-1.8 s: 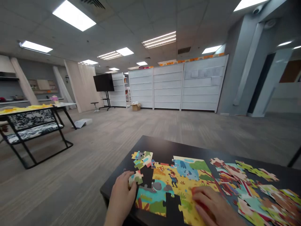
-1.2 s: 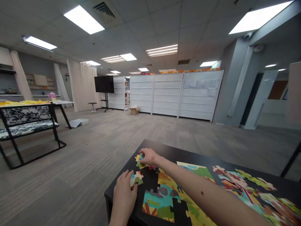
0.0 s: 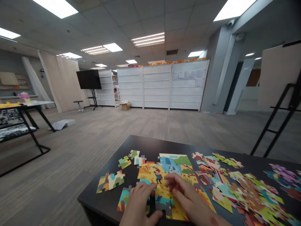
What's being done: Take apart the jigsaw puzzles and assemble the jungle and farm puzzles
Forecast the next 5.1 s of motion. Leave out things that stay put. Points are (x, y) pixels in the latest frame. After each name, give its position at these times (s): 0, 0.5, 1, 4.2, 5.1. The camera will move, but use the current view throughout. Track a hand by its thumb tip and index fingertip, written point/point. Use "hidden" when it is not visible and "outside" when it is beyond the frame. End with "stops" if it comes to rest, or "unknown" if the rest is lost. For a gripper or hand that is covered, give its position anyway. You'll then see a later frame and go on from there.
cream puzzle piece with foliage and blue cloud: (116, 179) (116, 179) (116, 179) (170, 193) (165, 189)
gray and teal puzzle piece: (163, 202) (163, 202) (164, 202) (148, 191) (148, 191)
right hand: (172, 189)/(164, 181) (167, 189)/(163, 187) (171, 185)/(164, 186) (173, 180)/(168, 178) (177, 193)/(169, 177)

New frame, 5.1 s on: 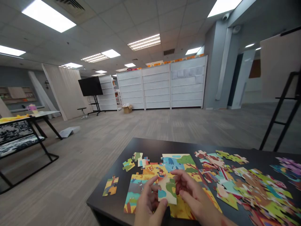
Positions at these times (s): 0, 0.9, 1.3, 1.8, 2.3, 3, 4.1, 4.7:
cream puzzle piece with foliage and blue cloud: (167, 189) (167, 189) (163, 191) (163, 204) (165, 199) (171, 165) (157, 159) (158, 161)
left hand: (167, 198)/(159, 177) (166, 197)/(158, 178) (157, 189)/(151, 175) (157, 191)/(161, 188) (148, 184)/(150, 182) (150, 201)/(155, 192) (147, 189)/(150, 177) (148, 192)/(150, 179)
right hand: (179, 192)/(171, 177) (177, 192)/(168, 180) (176, 193)/(171, 192) (169, 198)/(163, 188) (168, 195)/(163, 183) (172, 163)/(174, 161) (160, 159)/(159, 155) (158, 157)/(159, 156)

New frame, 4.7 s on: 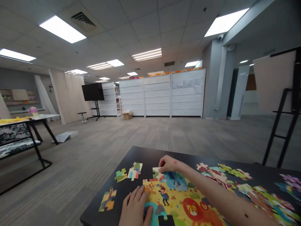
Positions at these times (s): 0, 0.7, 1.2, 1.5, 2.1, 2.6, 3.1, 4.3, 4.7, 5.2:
cream puzzle piece with foliage and blue cloud: (158, 173) (158, 173) (158, 171) (152, 167) (149, 173) stops
cream, red and blue puzzle piece: (134, 175) (134, 175) (134, 175) (134, 175) (134, 175) (132, 173) (156, 170) (154, 173) hidden hidden
right hand: (158, 168)/(159, 167) (163, 178)/(159, 170) (162, 173)/(160, 168) (154, 164)/(154, 165) (150, 174)/(150, 170) (133, 180)/(134, 170) (156, 165)/(157, 163) (153, 169)/(152, 168) (134, 170)/(137, 166) (139, 168)/(134, 167)

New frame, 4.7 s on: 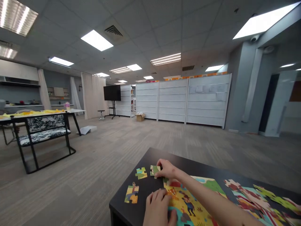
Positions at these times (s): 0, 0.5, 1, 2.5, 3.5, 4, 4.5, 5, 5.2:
lime green and teal puzzle piece: (141, 173) (141, 173) (141, 173) (146, 173) outside outside outside outside outside
orange and yellow puzzle piece: (132, 193) (132, 193) (132, 193) (133, 195) (164, 191) (169, 195) stops
green treetop puzzle piece: (155, 171) (159, 175) (159, 177) hidden (162, 178) stops
left hand: (173, 214)/(174, 200) (173, 215)/(174, 201) (144, 183)/(143, 177) (132, 205)/(132, 180) (160, 187)/(163, 185) (166, 207)/(165, 192) outside/(194, 209) outside/(194, 220) outside/(188, 219)
right hand: (154, 172)/(157, 169) (159, 171)/(154, 169) (157, 173)/(157, 174) (148, 176)/(147, 167) outside/(201, 216) (215, 221)/(204, 208) (215, 221)/(201, 213) outside outside

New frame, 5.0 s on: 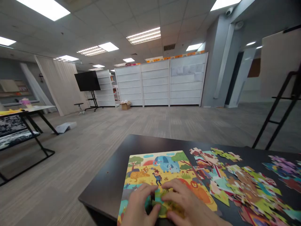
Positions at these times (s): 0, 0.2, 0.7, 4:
lime green and teal puzzle piece: (161, 201) (159, 204) (154, 206) hidden
left hand: (154, 207)/(158, 188) (147, 220)/(154, 188) (152, 221)/(154, 196) outside
right hand: (172, 214)/(160, 201) (169, 215)/(160, 208) (165, 222)/(154, 213) unknown

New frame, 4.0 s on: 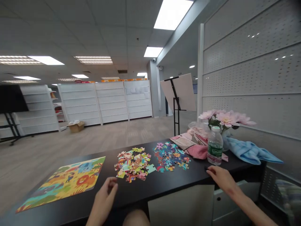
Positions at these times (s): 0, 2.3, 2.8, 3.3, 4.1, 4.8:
jungle puzzle assembly: (70, 180) hidden (77, 147) stops
pile of farm puzzle pieces: (134, 164) (130, 164) (128, 167) (127, 166) (126, 166) (124, 168)
right hand: (205, 171)/(206, 173) (123, 175)/(124, 163) (127, 157)/(128, 151) (131, 153)/(130, 152) (133, 154)/(131, 155) (128, 167)/(125, 162)

